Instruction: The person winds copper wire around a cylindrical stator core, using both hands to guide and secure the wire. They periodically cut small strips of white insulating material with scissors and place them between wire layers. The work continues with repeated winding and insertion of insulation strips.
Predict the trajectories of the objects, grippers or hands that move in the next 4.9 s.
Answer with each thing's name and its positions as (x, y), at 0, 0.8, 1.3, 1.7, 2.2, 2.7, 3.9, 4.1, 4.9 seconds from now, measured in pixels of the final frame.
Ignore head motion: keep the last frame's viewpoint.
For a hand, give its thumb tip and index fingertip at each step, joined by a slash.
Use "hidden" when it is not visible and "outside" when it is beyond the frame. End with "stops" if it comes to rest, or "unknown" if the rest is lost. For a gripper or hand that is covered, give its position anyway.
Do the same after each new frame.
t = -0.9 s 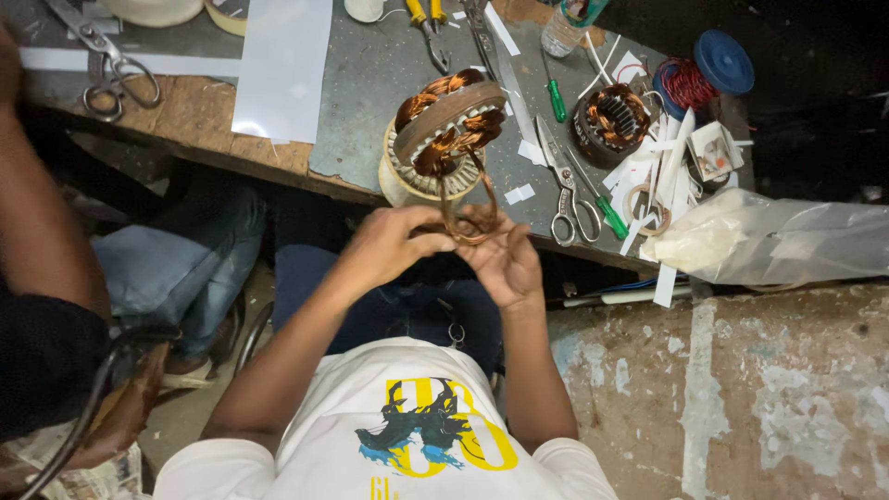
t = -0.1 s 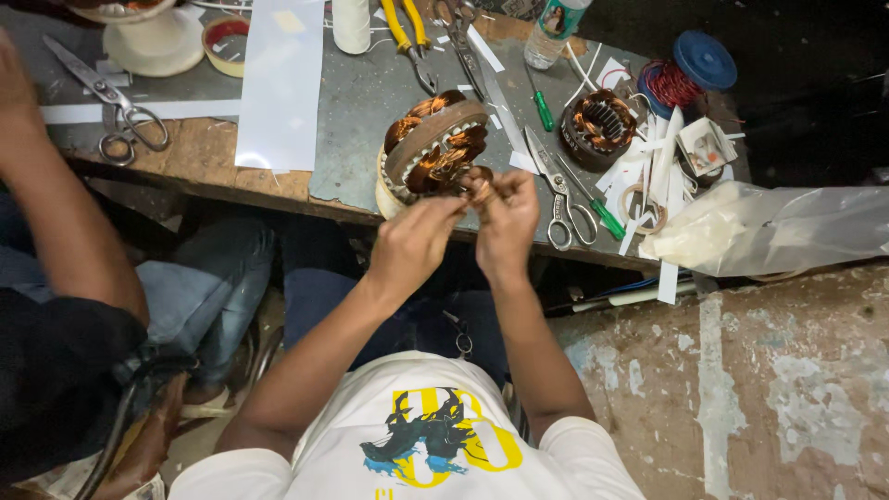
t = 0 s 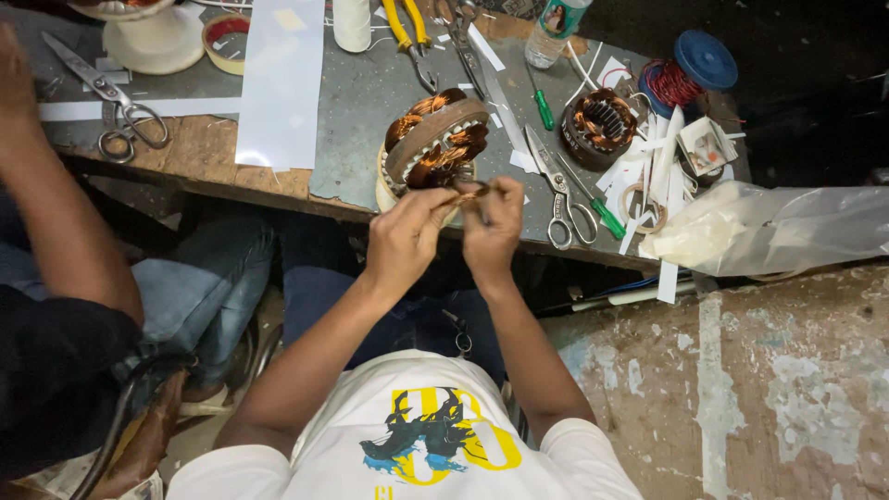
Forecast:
loose copper wire coil: (465, 192) (468, 171) (461, 172) (455, 172) hidden hidden hidden hidden hidden
left hand: (450, 206)/(450, 191) (432, 162)/(404, 59) (410, 154)/(418, 140) (391, 150)/(412, 142) (413, 143)/(425, 126) (410, 155)/(412, 152) (406, 154)/(409, 146) (409, 156)/(411, 146) (409, 241)/(413, 233)
right hand: (466, 197)/(465, 180) (471, 189)/(453, 167) (471, 186)/(446, 167) (454, 186)/(460, 174) (447, 181)/(454, 170) (451, 178)/(458, 164) (449, 180)/(451, 171) (463, 179)/(451, 171) (480, 249)/(489, 235)

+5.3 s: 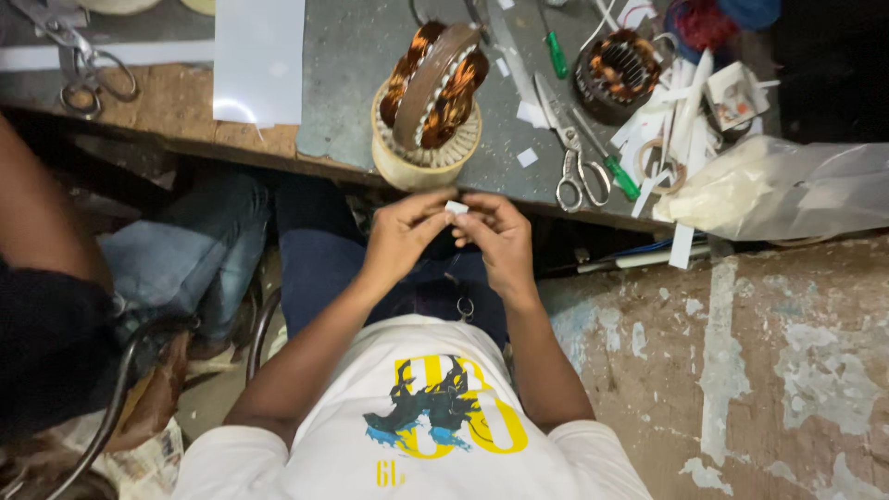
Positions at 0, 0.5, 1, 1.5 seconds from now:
small white insulation piece: (456, 207) (441, 216) (470, 145) hidden
left hand: (448, 215)/(450, 191) (434, 219)/(440, 209) (362, 99)/(358, 81) (379, 112)/(394, 101)
right hand: (464, 220)/(464, 203) (451, 220)/(454, 209) (475, 157)/(479, 146) (466, 143)/(466, 136)

